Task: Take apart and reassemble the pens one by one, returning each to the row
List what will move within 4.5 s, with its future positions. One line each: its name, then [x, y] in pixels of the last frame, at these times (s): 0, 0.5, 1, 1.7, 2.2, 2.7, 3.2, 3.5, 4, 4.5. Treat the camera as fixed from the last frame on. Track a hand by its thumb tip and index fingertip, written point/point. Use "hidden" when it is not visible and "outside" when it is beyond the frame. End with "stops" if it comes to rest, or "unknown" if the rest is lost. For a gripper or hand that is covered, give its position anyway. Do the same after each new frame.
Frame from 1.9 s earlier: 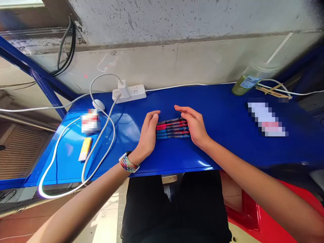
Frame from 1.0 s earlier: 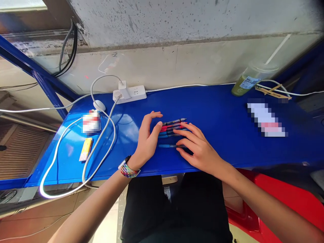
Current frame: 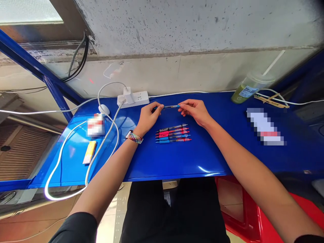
blue pen with blue clicker: [172, 107] [171, 106] [171, 105] [171, 103] [174, 100] [174, 101] [174, 102] [174, 102] stops
left hand: [164, 105]/[163, 111] [164, 104]/[163, 110] [161, 102]/[163, 108] [160, 100]/[159, 111] [157, 102]/[157, 102] [155, 97]/[156, 111] [153, 95]/[152, 115] [155, 98]/[155, 110] [156, 104]/[154, 101] [156, 101]/[155, 103]
right hand: [178, 106]/[179, 106] [177, 105]/[178, 105] [180, 101]/[180, 102] [182, 100]/[183, 101] [188, 97]/[190, 98] [190, 97]/[192, 99] [192, 94]/[195, 98] [190, 96]/[192, 98] [192, 95]/[193, 97] [193, 94]/[194, 97]

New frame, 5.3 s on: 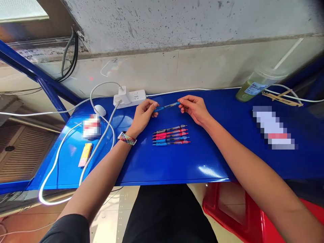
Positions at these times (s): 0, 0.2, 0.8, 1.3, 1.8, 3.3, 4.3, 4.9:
blue pen with blue clicker: [168, 106] [168, 104] [170, 104] [170, 103] [170, 103] [172, 101] stops
right hand: [177, 100]/[179, 102] [177, 100]/[179, 102] [177, 100]/[179, 101] [178, 100]/[179, 101] [179, 99]/[179, 99] [189, 96]/[185, 96] [189, 95]/[183, 98] [189, 94]/[181, 96]

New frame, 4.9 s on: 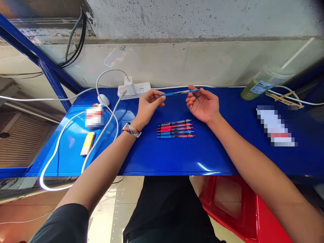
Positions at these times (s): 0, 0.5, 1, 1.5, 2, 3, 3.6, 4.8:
blue pen with blue clicker: [179, 92] [178, 94] [177, 109] [177, 119] [178, 120] [175, 120] stops
blue pen with red clicker: [176, 136] [176, 136] [176, 136] [176, 136] [176, 136] [175, 143] [182, 116] [172, 100]
left hand: [168, 97]/[164, 96] [166, 100]/[162, 98] [171, 112]/[170, 114] [172, 121]/[171, 122] [171, 118]/[171, 120] [171, 110]/[170, 118] [162, 90]/[168, 106] [163, 93]/[163, 98]
right hand: [197, 88]/[188, 90] [194, 86]/[185, 91] [182, 109]/[178, 108] [185, 119]/[185, 119] [188, 117]/[186, 119] [168, 145]/[174, 143] [178, 117]/[180, 119] [182, 100]/[185, 97]

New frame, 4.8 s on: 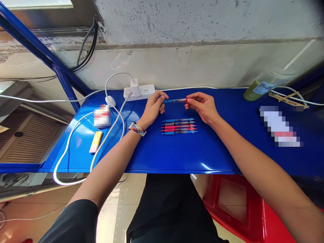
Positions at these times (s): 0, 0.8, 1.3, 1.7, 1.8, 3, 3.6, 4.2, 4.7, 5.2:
blue pen with red clicker: [176, 101] [179, 98] [179, 95] [180, 95] [179, 96] [181, 95] [181, 97] [181, 99] [181, 98] [180, 96]
left hand: [167, 94]/[167, 99] [169, 96]/[167, 102] [169, 94]/[167, 101] [170, 94]/[165, 102] [166, 90]/[165, 105] [163, 92]/[164, 102] [170, 95]/[168, 104] [171, 100]/[168, 93] stops
right hand: [185, 100]/[188, 98] [187, 96]/[190, 97] [191, 94]/[192, 94] [192, 94]/[193, 94] [192, 93]/[193, 93] [199, 87]/[203, 95] [190, 92]/[195, 100] [190, 92]/[196, 100] [189, 91]/[195, 99] [195, 91]/[193, 91]

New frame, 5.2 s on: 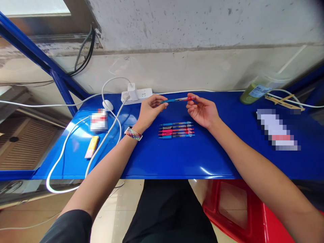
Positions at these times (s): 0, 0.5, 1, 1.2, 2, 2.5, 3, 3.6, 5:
blue pen with red clicker: [177, 100] [178, 100] [178, 100] [179, 99] [177, 100] [177, 100] [176, 100] [177, 100] [178, 116]
left hand: [168, 105]/[167, 101] [169, 105]/[167, 101] [169, 106]/[166, 101] [169, 106]/[166, 101] [168, 105]/[164, 101] [167, 106]/[164, 101] [167, 106]/[164, 102] [169, 106]/[165, 102] [172, 118]/[172, 120]
right hand: [192, 94]/[190, 95] [194, 94]/[191, 95] [195, 98]/[194, 95] [198, 95]/[192, 93] [194, 96]/[192, 95] [193, 98]/[192, 95] [193, 97]/[191, 95] [194, 97]/[191, 95] [184, 117]/[181, 117]

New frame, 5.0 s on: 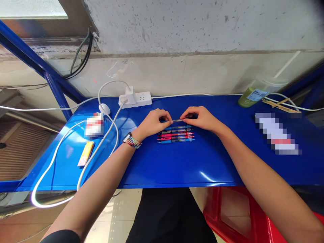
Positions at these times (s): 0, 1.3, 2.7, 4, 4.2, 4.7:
blue pen with dark barrel: [176, 141] [175, 141] [175, 148] [175, 117] [175, 114] [174, 109]
left hand: [171, 122]/[171, 124] [171, 120]/[171, 125] [170, 120]/[170, 125] [175, 114]/[174, 118] [174, 116]/[173, 116] [167, 109]/[166, 111]
right hand: [184, 121]/[181, 121] [171, 139]/[177, 145] [170, 150]/[169, 149] [177, 121]/[173, 120] [178, 115]/[177, 112] [182, 110]/[182, 108]

